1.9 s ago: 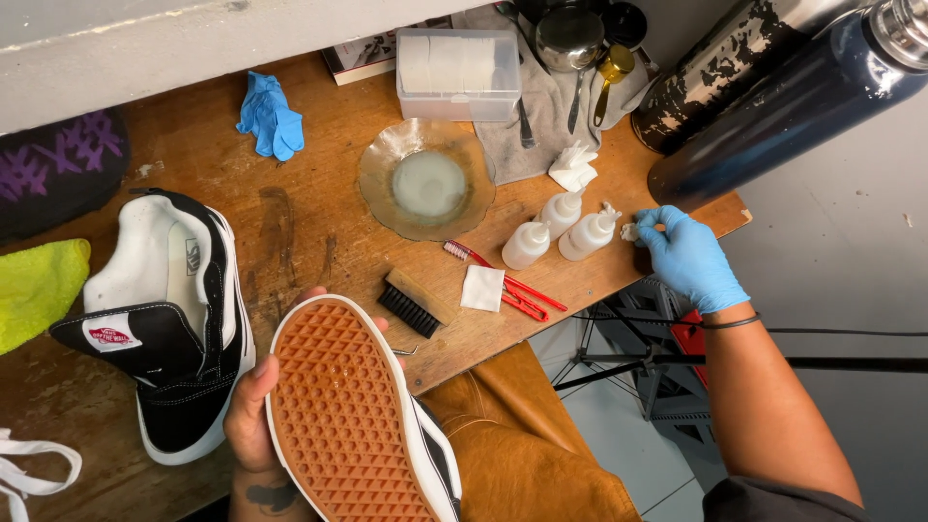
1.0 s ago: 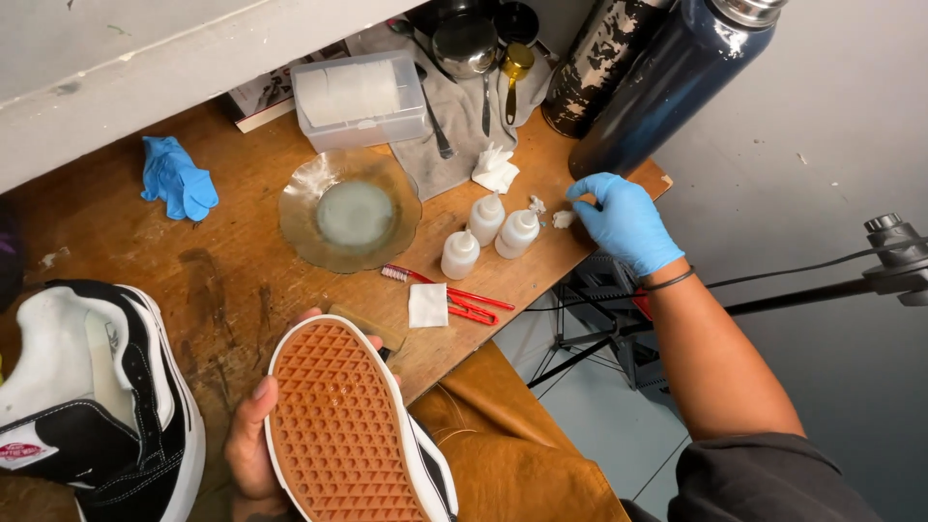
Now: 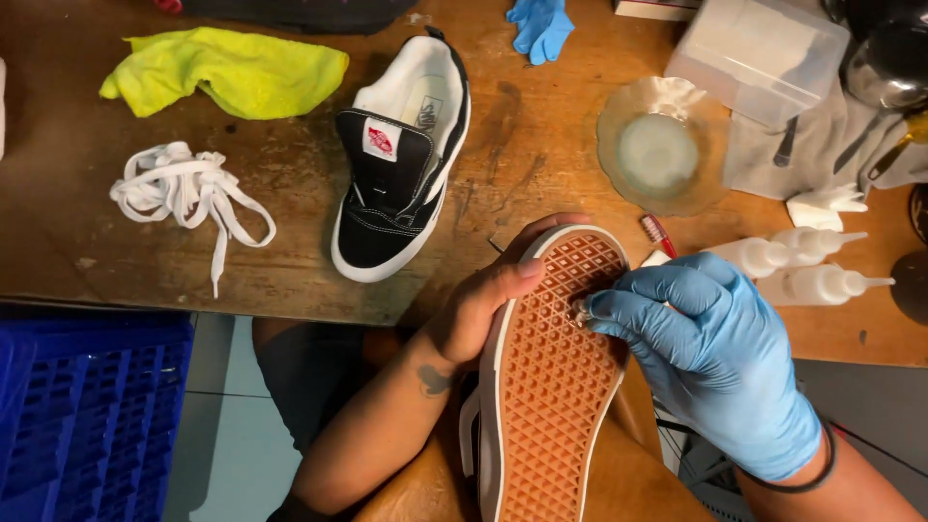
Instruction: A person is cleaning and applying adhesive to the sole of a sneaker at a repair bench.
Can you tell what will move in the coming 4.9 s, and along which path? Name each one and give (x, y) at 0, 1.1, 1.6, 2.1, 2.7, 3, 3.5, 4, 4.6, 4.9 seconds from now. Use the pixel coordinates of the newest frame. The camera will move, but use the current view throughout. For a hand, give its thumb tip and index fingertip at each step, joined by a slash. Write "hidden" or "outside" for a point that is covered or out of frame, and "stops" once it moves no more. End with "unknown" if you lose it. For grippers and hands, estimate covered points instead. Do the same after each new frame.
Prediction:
black sneaker with brown waffle sole: (551, 384) (543, 371) (544, 376) (550, 375) (562, 368) (561, 370) (561, 373) (554, 389) (545, 379) (540, 379)
small stained cotton wad: (580, 310) (583, 334) (573, 355) (615, 328) (638, 300) (604, 353) (607, 348) hidden hidden hidden
left hand: (537, 267)/(584, 223) (526, 274)/(572, 230) (529, 282)/(577, 234) (528, 290)/(580, 235) (534, 287)/(593, 233) (541, 291)/(590, 235) (540, 291)/(589, 236) (552, 279)/(597, 237) (530, 270)/(575, 231) (523, 266)/(563, 229)
right hand: (632, 305)/(597, 308) (637, 323)/(592, 328) (621, 352)/(578, 349) (659, 328)/(623, 307) (682, 290)/(662, 285) (656, 351)/(617, 335) (656, 349)/(613, 332) (602, 374)/(556, 352) (578, 344)/(552, 337) (583, 350)/(552, 338)

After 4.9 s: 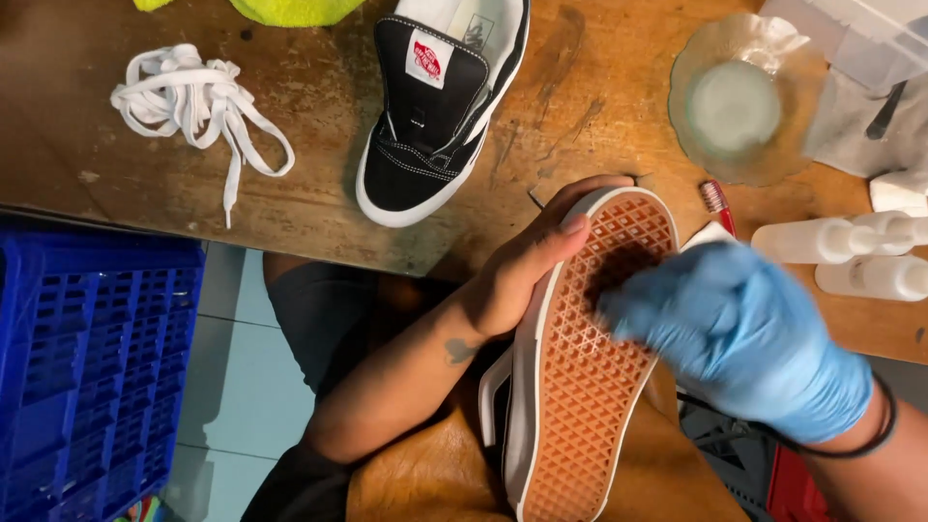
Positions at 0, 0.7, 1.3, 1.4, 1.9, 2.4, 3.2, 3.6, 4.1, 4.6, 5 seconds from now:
black sneaker with brown waffle sole: (583, 355) (595, 339) (587, 346) (589, 350) (584, 350) (539, 328) (513, 343) (510, 359) (511, 357) (504, 385) (522, 397)
small stained cotton wad: hidden hidden hidden hidden (783, 404) (908, 318) hidden hidden hidden hidden hidden
wooden brush with black bristles: (634, 189) (634, 189) (634, 189) (634, 189) (634, 189) (634, 189) (634, 189) (624, 208) (725, 232) (596, 296) (612, 314)
left hand: (582, 226)/(630, 186) (591, 215)/(636, 198) (576, 209)/(637, 209) (575, 215)/(635, 205) (572, 205)/(633, 180) (499, 182)/(573, 143) (462, 185)/(520, 152) (451, 247)/(508, 149) (497, 265)/(537, 151) (471, 249)/(540, 186) (486, 270)/(553, 201)
right hand: (642, 331)/(603, 311) (592, 442)/(559, 420) (582, 476)/(568, 462) (737, 324)/(715, 320) (782, 405)/(770, 398) outside/(926, 314) (648, 218)/(676, 188) (624, 239)/(667, 183) (699, 293)/(698, 168) (559, 321)/(554, 263) (568, 337)/(560, 284)

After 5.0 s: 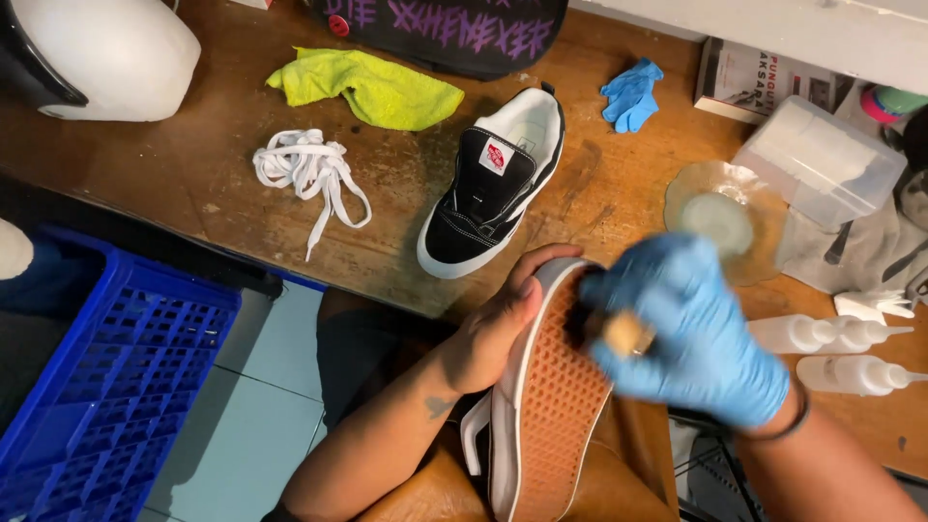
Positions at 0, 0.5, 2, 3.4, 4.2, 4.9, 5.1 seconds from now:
black sneaker with brown waffle sole: (548, 394) (559, 399) (555, 376) (531, 381) (532, 369) stops
wooden brush with black bristles: (621, 329) (632, 289) (565, 416) (572, 365) (664, 307) (625, 288) (643, 317)
thin metal pick: (582, 286) (582, 286) (582, 286) (582, 286) (582, 286) (582, 286) (596, 302)
left hand: (534, 285)/(580, 253) (533, 294)/(586, 263) (537, 273)/(589, 259) (525, 273)/(551, 281) (512, 260)/(533, 275) (504, 251)/(523, 270) (507, 251)/(524, 266)
right hand: (590, 331)/(586, 295) (607, 308)/(607, 258) (571, 488)/(580, 487) (555, 367)/(553, 338) (653, 281)/(653, 320) (597, 300)/(606, 318) (570, 298)/(576, 292)

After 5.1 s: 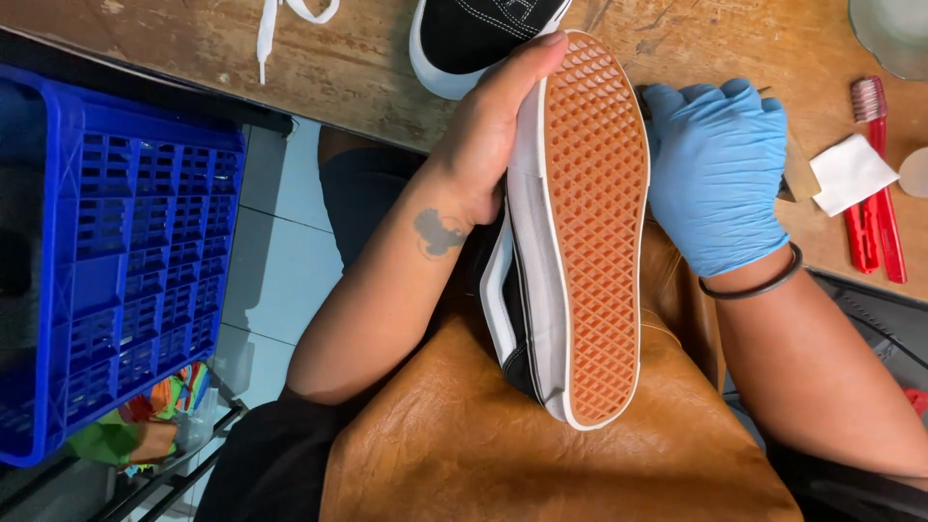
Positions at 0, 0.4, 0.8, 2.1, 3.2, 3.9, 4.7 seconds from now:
black sneaker with brown waffle sole: (583, 232) (581, 224) (586, 253) outside outside outside outside
thin metal pick: (689, 144) (764, 200) (642, 338) (710, 160) (660, 121) (666, 116) (681, 129)
left hand: (558, 41)/(586, 70) (561, 26)/(584, 36) (596, 68)/(608, 58) outside outside outside outside
right hand: (649, 122)/(660, 113) (760, 220)/(732, 218) (665, 374)/(636, 329) (698, 189)/(691, 173) (672, 149)/(652, 144) (669, 146)/(655, 140) (675, 161)/(660, 160)

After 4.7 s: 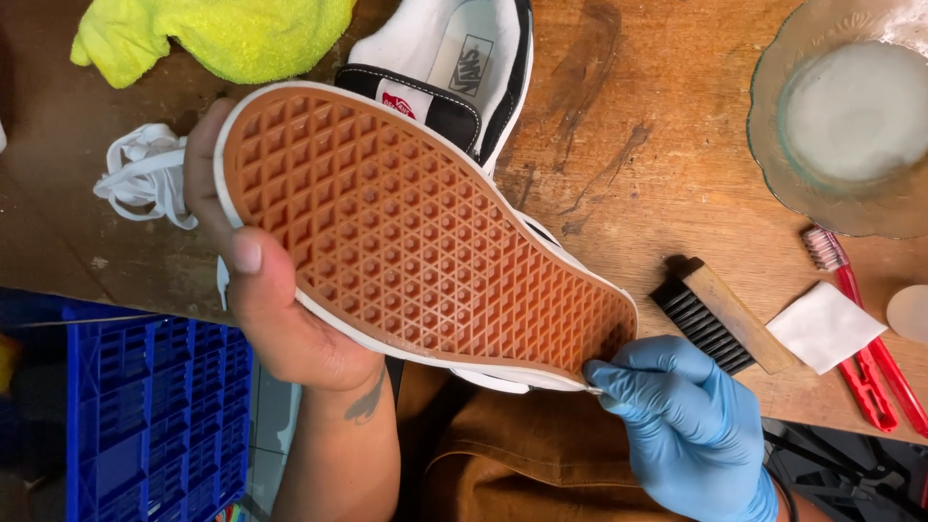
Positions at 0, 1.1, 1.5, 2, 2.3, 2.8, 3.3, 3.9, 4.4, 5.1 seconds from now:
black sneaker with brown waffle sole: (420, 249) (429, 259) (424, 259) (423, 256) (432, 259) (433, 268) (427, 262) (435, 268) (430, 270) (465, 267)
thin metal pick: (594, 387) (593, 381) (604, 388) (583, 386) (591, 381) (591, 373) (604, 390) (610, 348) (596, 387) (747, 240)
left hand: (261, 241)/(241, 114) (269, 255)/(244, 132) (255, 253)/(233, 129) (249, 253)/(234, 133) (258, 256)/(237, 131) (249, 272)/(219, 142) (249, 263)/(222, 141) (261, 269)/(234, 147) (244, 272)/(212, 150) (292, 260)/(322, 137)
right hand: (611, 388)/(595, 388) (605, 379)/(598, 381) (612, 387)/(606, 380) (603, 390)/(588, 390) (608, 382)/(595, 384) (607, 378)/(599, 365) (618, 398)/(605, 388) (638, 376)/(623, 359) (629, 388)/(608, 390) (796, 266)/(771, 272)

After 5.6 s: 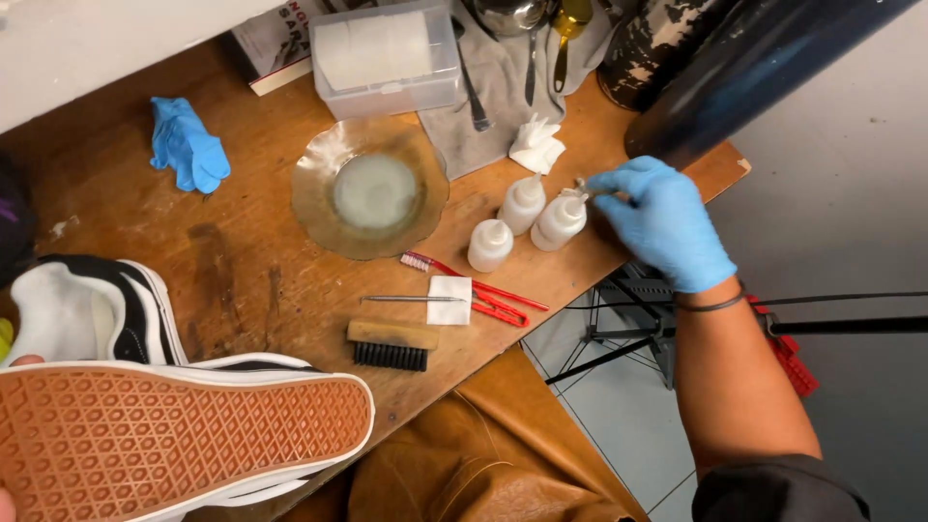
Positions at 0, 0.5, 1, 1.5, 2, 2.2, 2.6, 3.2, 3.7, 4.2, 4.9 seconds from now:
black sneaker with brown waffle sole: (118, 446) (116, 440) (114, 434) (120, 415) (119, 406) (112, 407) (128, 393) (144, 399) (158, 400) (161, 393) (155, 389)
small stained cotton wad: hidden (646, 180) (349, 425) (308, 426) (312, 419) (309, 418) hidden hidden hidden hidden (304, 403)
right hand: (603, 197)/(596, 180) (640, 183)/(642, 178) (361, 428)/(349, 416) (330, 417)/(321, 431) (333, 412)/(322, 412) (327, 414)/(308, 402) (362, 387)/(323, 415) (315, 396)/(299, 410) (337, 384)/(309, 404) (328, 388)/(303, 404) (323, 369)/(308, 399)

